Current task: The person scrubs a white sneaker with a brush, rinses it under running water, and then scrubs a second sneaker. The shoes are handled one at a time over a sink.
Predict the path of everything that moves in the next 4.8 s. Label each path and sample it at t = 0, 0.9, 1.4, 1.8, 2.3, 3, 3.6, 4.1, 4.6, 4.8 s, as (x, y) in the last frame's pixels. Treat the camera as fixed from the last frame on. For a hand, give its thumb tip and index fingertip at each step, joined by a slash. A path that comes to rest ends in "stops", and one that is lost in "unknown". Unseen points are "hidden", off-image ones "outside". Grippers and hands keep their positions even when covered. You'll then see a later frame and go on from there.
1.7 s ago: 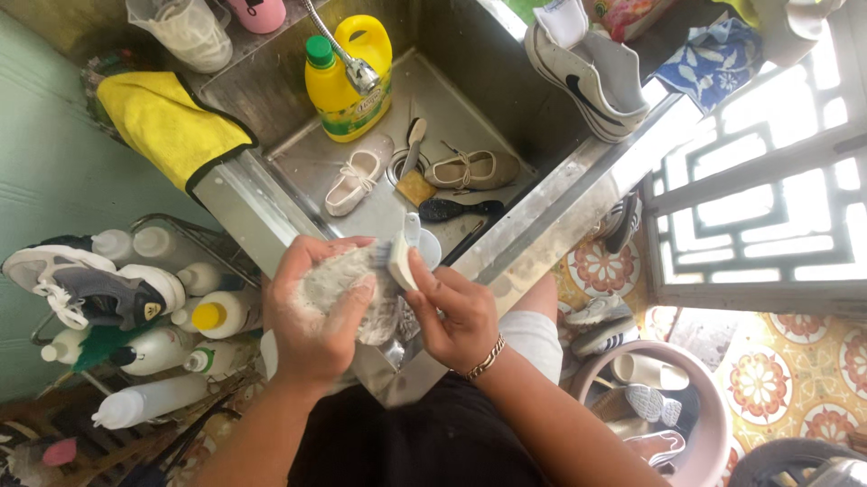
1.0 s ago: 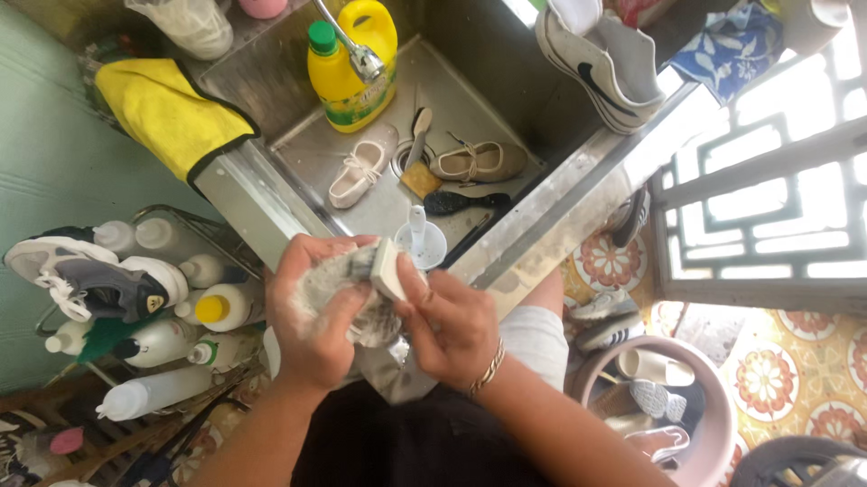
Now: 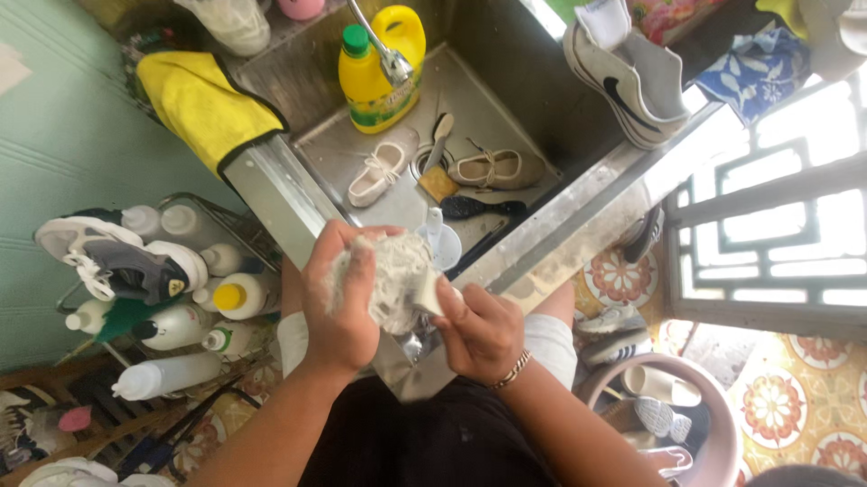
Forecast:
soapy white sneaker: (387, 281) (381, 273) (379, 280) (379, 276) (372, 272) (370, 310) (371, 322) (373, 332) (382, 328) (387, 323)
white scrub brush: (429, 294) (388, 311) (424, 326) (429, 320) (417, 288) (422, 269) (407, 310) (417, 316) (421, 295) (417, 285)
left hand: (368, 247)/(389, 243) (344, 249)/(359, 258) (376, 257)/(355, 249) (371, 253)/(352, 242) (363, 255)/(344, 246) (372, 332)/(351, 284) (363, 351)/(344, 290) (360, 349)/(338, 308) (377, 354)/(357, 306) (384, 353)/(362, 305)
right hand: (431, 320)/(430, 282) (417, 336)/(412, 304) (423, 337)/(418, 306) (424, 335)/(420, 304) (428, 320)/(421, 284) (425, 304)/(419, 265) (427, 344)/(419, 302) (422, 330)/(416, 287) (435, 326)/(427, 287) (434, 320)/(427, 281)

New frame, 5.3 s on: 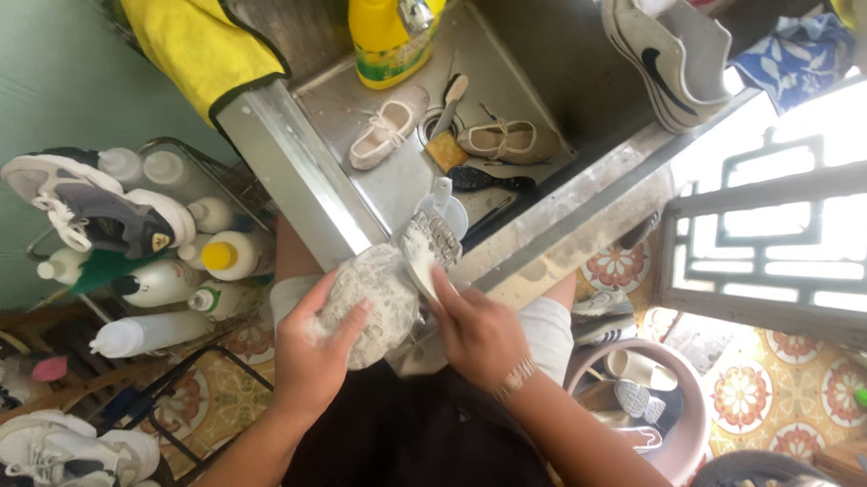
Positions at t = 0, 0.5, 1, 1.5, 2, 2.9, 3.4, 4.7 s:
soapy white sneaker: (385, 287) (393, 277) (412, 267) (390, 295) (396, 285) (385, 284) (385, 292) (385, 281)
white scrub brush: (423, 268) (434, 267) (451, 267) (426, 282) (461, 226) (445, 226) (415, 272) (422, 284)
left hand: (366, 303)/(349, 266) (382, 310)/(362, 270) (402, 340)/(419, 293) (364, 326)/(352, 284) (376, 318)/(354, 274) (372, 316)/(352, 271) (375, 316)/(354, 270) (368, 302)/(353, 270)
right hand: (432, 303)/(431, 261) (443, 297)/(446, 259) (464, 291)/(462, 254) (450, 304)/(444, 268) (459, 263)/(451, 232) (449, 262)/(437, 235) (445, 270)/(435, 244) (446, 308)/(438, 269)

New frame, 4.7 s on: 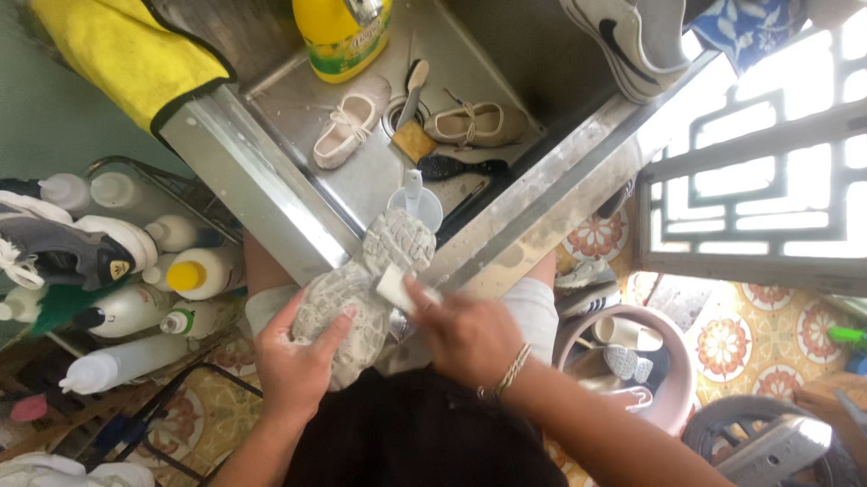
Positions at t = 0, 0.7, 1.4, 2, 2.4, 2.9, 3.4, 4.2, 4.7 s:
soapy white sneaker: (363, 291) (366, 292) (370, 292) (364, 298) (367, 301) (367, 299) (374, 288) (394, 264) (427, 240)
white scrub brush: (401, 289) (438, 242) (513, 191) (437, 229) (416, 244) (424, 248) (499, 191) (477, 224) (433, 277)
left hand: (347, 314)/(329, 283) (353, 315)/(330, 280) (355, 319)/(331, 284) (355, 317)/(329, 281) (355, 315)/(327, 281) (357, 317)/(330, 282) (351, 321)/(336, 290) (418, 296)/(400, 212) (464, 289)/(436, 203)
right hand: (428, 310)/(415, 272) (450, 278)/(440, 239) (484, 188)/(489, 217) (432, 259)/(436, 246) (445, 261)/(432, 245) (447, 261)/(433, 243) (462, 223)/(474, 227) (430, 293)/(443, 218) (462, 281)/(450, 218)

